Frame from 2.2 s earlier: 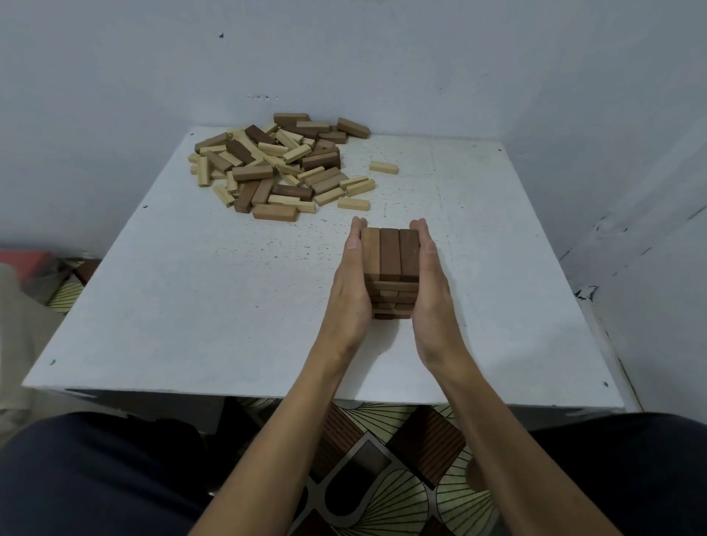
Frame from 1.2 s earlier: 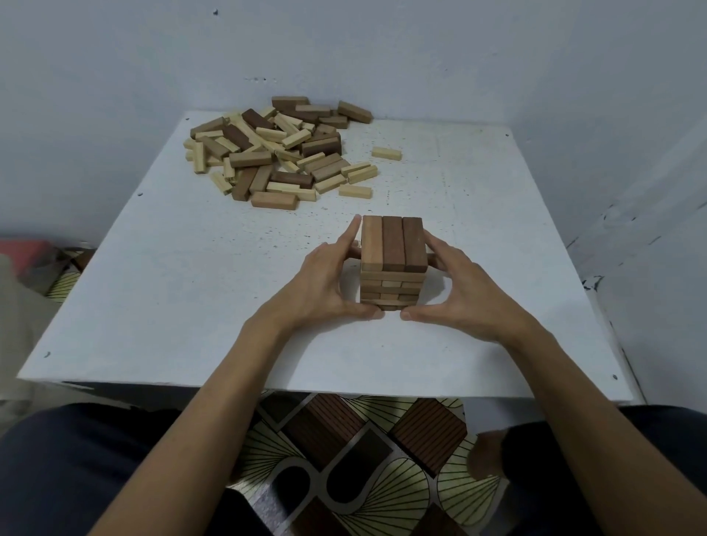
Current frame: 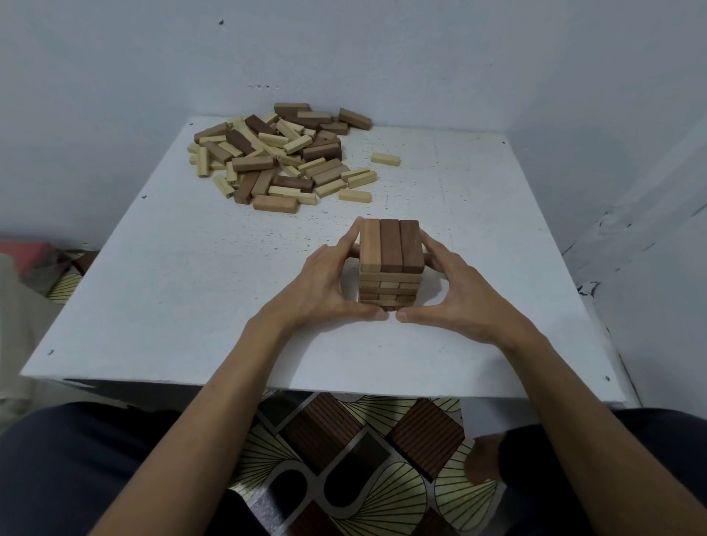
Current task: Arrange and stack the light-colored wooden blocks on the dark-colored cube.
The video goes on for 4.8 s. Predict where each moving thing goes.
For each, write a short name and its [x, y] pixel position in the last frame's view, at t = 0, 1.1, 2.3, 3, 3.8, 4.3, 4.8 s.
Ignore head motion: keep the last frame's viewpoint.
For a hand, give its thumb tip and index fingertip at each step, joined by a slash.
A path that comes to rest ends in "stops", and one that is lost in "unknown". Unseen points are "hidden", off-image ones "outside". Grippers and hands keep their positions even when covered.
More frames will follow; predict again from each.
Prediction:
left hand: [390, 308]/[369, 220] [382, 303]/[355, 209] [389, 277]/[353, 179] [390, 277]/[360, 179] [353, 241]/[335, 179] [255, 177]/[259, 175] [265, 167]/[253, 191]
right hand: [395, 316]/[417, 227] [400, 307]/[416, 221] [408, 280]/[425, 191] [407, 286]/[420, 197] [422, 221]/[418, 174] [335, 146]/[327, 145] [335, 156]/[327, 148]

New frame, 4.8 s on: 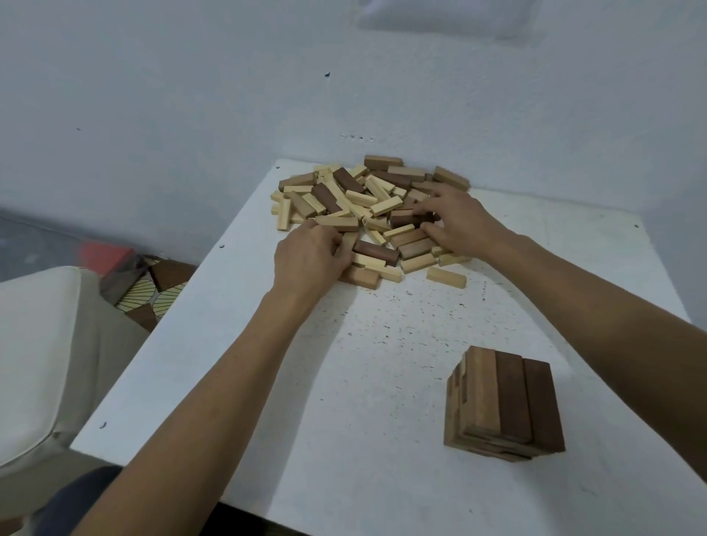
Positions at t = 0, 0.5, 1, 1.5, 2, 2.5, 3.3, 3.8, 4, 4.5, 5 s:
dark brown wooden block: [410, 218] [410, 219] [411, 220] [413, 224] [410, 223] [317, 325] [305, 420] stops
tan wooden block: [347, 244] [346, 251] [340, 260] [349, 254] [346, 251] [283, 318] [308, 394] stops
medium brown wooden block: [333, 254] [332, 246] [330, 248] [328, 250] [325, 253] [254, 327] [290, 377] [292, 380] [297, 376] [306, 379] [306, 378]
left hand: [349, 234]/[333, 260] [347, 264]/[338, 232] [347, 267]/[344, 241] [352, 264]/[339, 261] [341, 264]/[342, 241] [281, 329]/[283, 310] [288, 414]/[303, 381] [304, 445]/[299, 361] [288, 443]/[286, 362] [282, 442]/[297, 357] [287, 445]/[271, 353]
right hand: [426, 225]/[417, 214] [427, 225]/[425, 218] [434, 217]/[430, 211] [437, 224]/[432, 218] [432, 224]/[426, 220] [342, 307]/[335, 303] [325, 397]/[327, 382] [326, 404]/[323, 376] [331, 413]/[321, 362] [319, 428]/[326, 367] [305, 435]/[350, 354]

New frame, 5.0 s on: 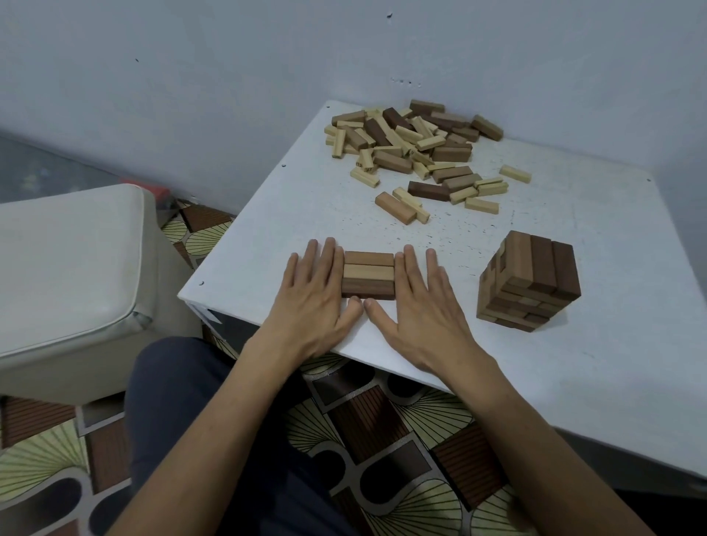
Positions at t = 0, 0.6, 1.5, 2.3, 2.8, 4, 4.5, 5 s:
dark brown wooden block: [368, 288] [368, 287] [369, 288] [368, 291] [408, 270] [550, 269] stops
tan wooden block: [368, 272] [368, 272] [369, 272] [368, 275] [410, 249] [550, 252] stops
medium brown wooden block: [369, 259] [369, 258] [369, 257] [369, 261] [411, 229] [548, 237] stops
left hand: [359, 296]/[337, 242] [357, 295]/[339, 243] [357, 296]/[335, 241] [355, 296]/[346, 215] [386, 279]/[392, 163] [538, 280]/[541, 181] [529, 214]/[509, 183] [525, 233]/[514, 206]
right hand: [369, 298]/[403, 247] [374, 294]/[404, 248] [374, 293]/[408, 244] [378, 299]/[389, 233] [417, 282]/[434, 186] [562, 283]/[585, 199] [616, 234]/[614, 204] [605, 256]/[591, 226]

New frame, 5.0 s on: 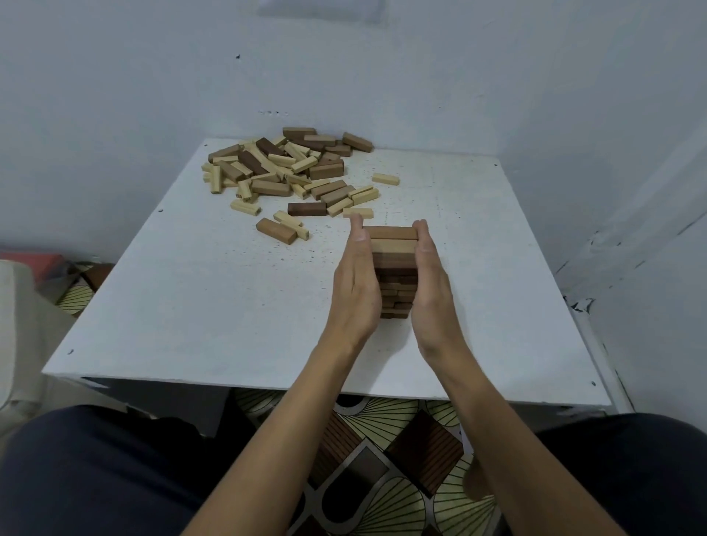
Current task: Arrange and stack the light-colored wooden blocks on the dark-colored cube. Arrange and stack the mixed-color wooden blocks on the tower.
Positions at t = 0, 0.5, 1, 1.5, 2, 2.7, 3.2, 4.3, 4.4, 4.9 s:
dark reddish-brown wooden block: [307, 209] [307, 209] [307, 209] [307, 209] [307, 209] [307, 209] [312, 210] [268, 208] [266, 219] [270, 237]
light brown wooden block: [328, 188] [328, 188] [328, 188] [328, 188] [328, 188] [328, 188] [325, 190] [320, 146] [324, 165] [331, 165]
grayish tan wooden block: [337, 195] [337, 195] [337, 195] [337, 195] [337, 195] [337, 195] [333, 194] [328, 158] [332, 177] [336, 174]
left hand: [361, 235]/[358, 212] [354, 230]/[357, 216] [346, 250]/[382, 243] [348, 251]/[385, 244] [340, 244]/[350, 240] [308, 211]/[313, 202] [302, 214]/[306, 206] [260, 215]/[262, 201] [258, 225]/[260, 212] [264, 244]/[267, 230]
right hand: [422, 241]/[421, 217] [424, 245]/[423, 223] [428, 253]/[395, 242] [428, 259]/[395, 244] [456, 246]/[434, 243] [356, 186]/[347, 179] [343, 195]/[330, 187] [337, 166]/[333, 150] [343, 185]/[338, 171] [348, 182]/[347, 173]

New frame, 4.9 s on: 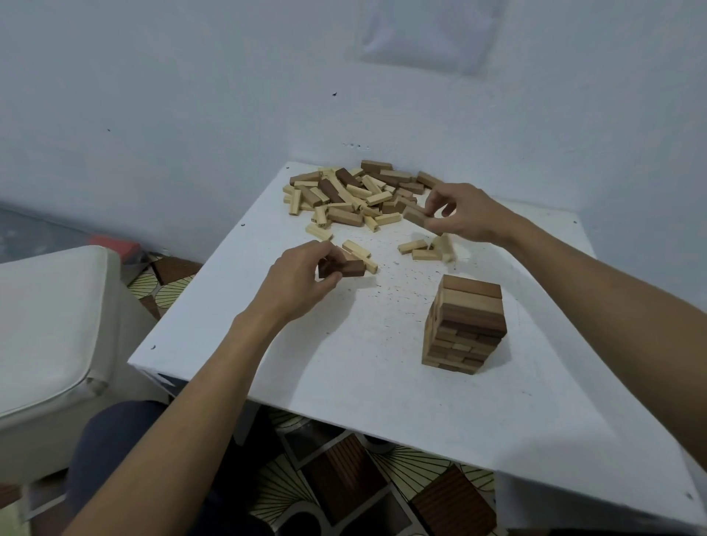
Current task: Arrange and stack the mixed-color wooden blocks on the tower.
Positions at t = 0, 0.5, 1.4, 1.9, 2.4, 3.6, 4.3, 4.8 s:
dark reddish-brown wooden block: [345, 269] [337, 273] [298, 320] [315, 315] [313, 317] [297, 320] [300, 330] [300, 334]
light brown wooden block: [412, 207] [375, 216] [304, 335] [300, 334] [305, 329] [308, 328] [315, 332] [315, 335]
grayish tan wooden block: [418, 217] [383, 230] [318, 353] [318, 344] [313, 345] [320, 338] [331, 334] [332, 336]
left hand: [338, 274]/[343, 261] [329, 278]/[334, 265] [265, 324]/[287, 315] [310, 348]/[310, 323] [296, 354]/[278, 298] [318, 368]/[293, 298] [310, 355]/[319, 293] [308, 360]/[314, 292]
right hand: [428, 226]/[427, 216] [397, 235]/[394, 223] [325, 357]/[318, 342] [319, 353]/[311, 324] [307, 359]/[349, 300] [335, 344]/[331, 314] [328, 354]/[324, 306] [320, 360]/[319, 306]

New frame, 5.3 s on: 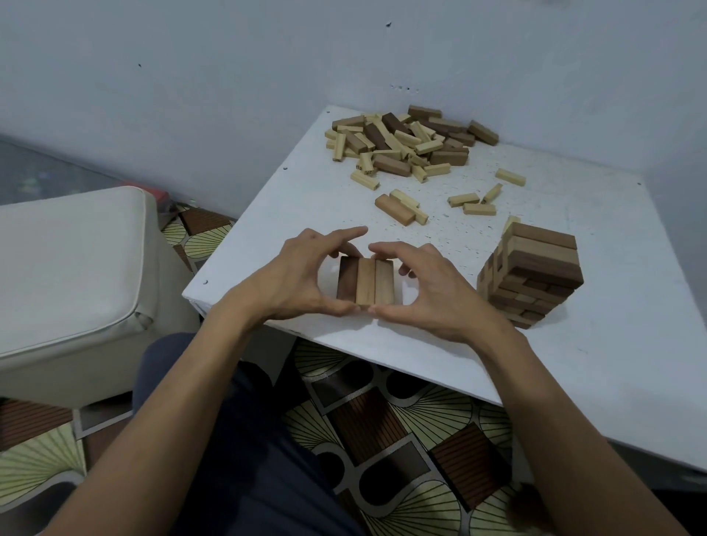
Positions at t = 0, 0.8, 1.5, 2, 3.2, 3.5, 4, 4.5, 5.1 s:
dark reddish-brown wooden block: [348, 280] [524, 232] [536, 237] stops
light brown wooden block: [366, 282] [550, 237] [559, 243] stops
grayish tan wooden block: [384, 283] [576, 242] [583, 248] stops
brown wooden block: [449, 158] [449, 158] [449, 158] [449, 158] [449, 158] [449, 158] [449, 158] [452, 161] [493, 142]
left hand: [357, 305]/[365, 226] [532, 271]/[560, 172] [554, 270]/[570, 188] [543, 281]/[561, 191] [552, 274]/[565, 180] [509, 207]/[505, 172] [385, 223]/[400, 204] [373, 212]/[396, 203] [374, 221]/[385, 211]
right hand: [372, 309]/[368, 244] [553, 271]/[563, 181] [564, 270]/[569, 197] [558, 276]/[561, 206] [582, 268]/[580, 188] [589, 168]/[577, 154] [478, 171]/[472, 156] [459, 172]/[460, 161] [502, 150]/[505, 136]

